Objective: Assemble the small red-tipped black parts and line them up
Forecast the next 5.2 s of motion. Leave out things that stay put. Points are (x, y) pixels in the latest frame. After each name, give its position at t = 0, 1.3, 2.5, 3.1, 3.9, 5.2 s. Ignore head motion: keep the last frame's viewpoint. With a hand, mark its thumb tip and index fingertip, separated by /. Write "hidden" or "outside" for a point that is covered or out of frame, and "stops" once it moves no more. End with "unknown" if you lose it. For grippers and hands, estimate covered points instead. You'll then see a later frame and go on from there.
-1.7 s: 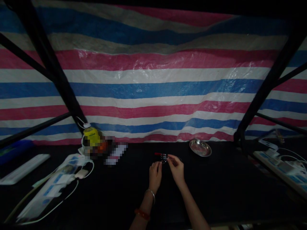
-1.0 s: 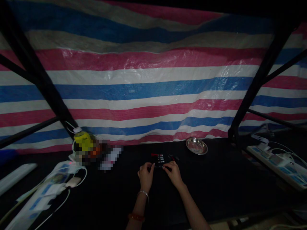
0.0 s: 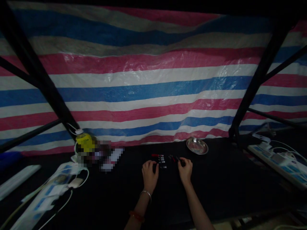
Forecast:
thin red-tipped black part: (177, 159) (176, 160) (168, 165) (168, 165) (171, 164) hidden
left hand: (157, 165)/(157, 164) (169, 167)/(172, 160) (164, 164)/(166, 163) (165, 165)/(167, 163) (153, 166)/(149, 162) (159, 164)/(159, 160)
right hand: (180, 161)/(180, 158) (178, 160)/(178, 160) (170, 166)/(169, 164) (170, 167)/(168, 164) (169, 163)/(170, 160) (169, 159)/(168, 155)

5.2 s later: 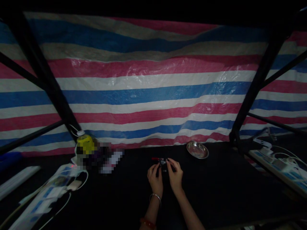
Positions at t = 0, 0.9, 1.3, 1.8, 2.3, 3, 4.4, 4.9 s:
left hand: (159, 168)/(159, 163) (154, 166)/(156, 165) (151, 165)/(153, 165) (151, 167)/(153, 167) (155, 166)/(156, 165) (175, 171)/(181, 165) (166, 169)/(168, 167) (164, 168)/(163, 167)
right hand: (169, 163)/(168, 159) (167, 163)/(166, 161) (166, 166)/(165, 164) (166, 168)/(165, 165) (180, 163)/(179, 160) (180, 170)/(178, 167) (175, 165)/(174, 163) (172, 166)/(171, 164)

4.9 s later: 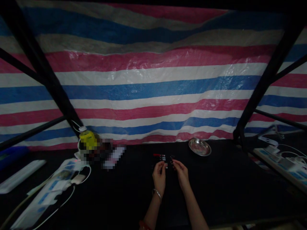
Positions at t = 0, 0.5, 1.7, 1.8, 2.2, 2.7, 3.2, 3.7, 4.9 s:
left hand: (166, 164)/(165, 163) (166, 165)/(165, 163) (155, 162)/(153, 158) (155, 163)/(153, 158) (155, 163)/(154, 159) (153, 162)/(155, 161) (151, 158)/(153, 164) (152, 158)/(153, 161) (151, 158)/(151, 158)
right hand: (173, 162)/(173, 160) (172, 163)/(171, 161) (169, 158)/(169, 156) (168, 158)/(168, 156) (165, 156)/(164, 153) (160, 153)/(160, 151) (164, 158)/(164, 156) (166, 161)/(165, 158) (176, 160)/(176, 155)

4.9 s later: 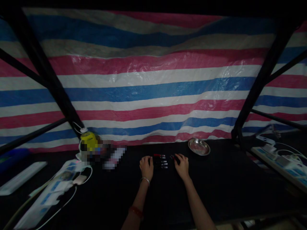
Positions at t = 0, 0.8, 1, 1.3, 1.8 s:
left hand: (151, 158)/(152, 159) (163, 166)/(165, 162) (165, 168)/(167, 162) (168, 167)/(169, 161) (169, 163)/(171, 162)
right hand: (176, 160)/(175, 154) (172, 162)/(169, 160) (175, 162)/(172, 158) (181, 162)/(178, 158) (179, 161)/(177, 160)

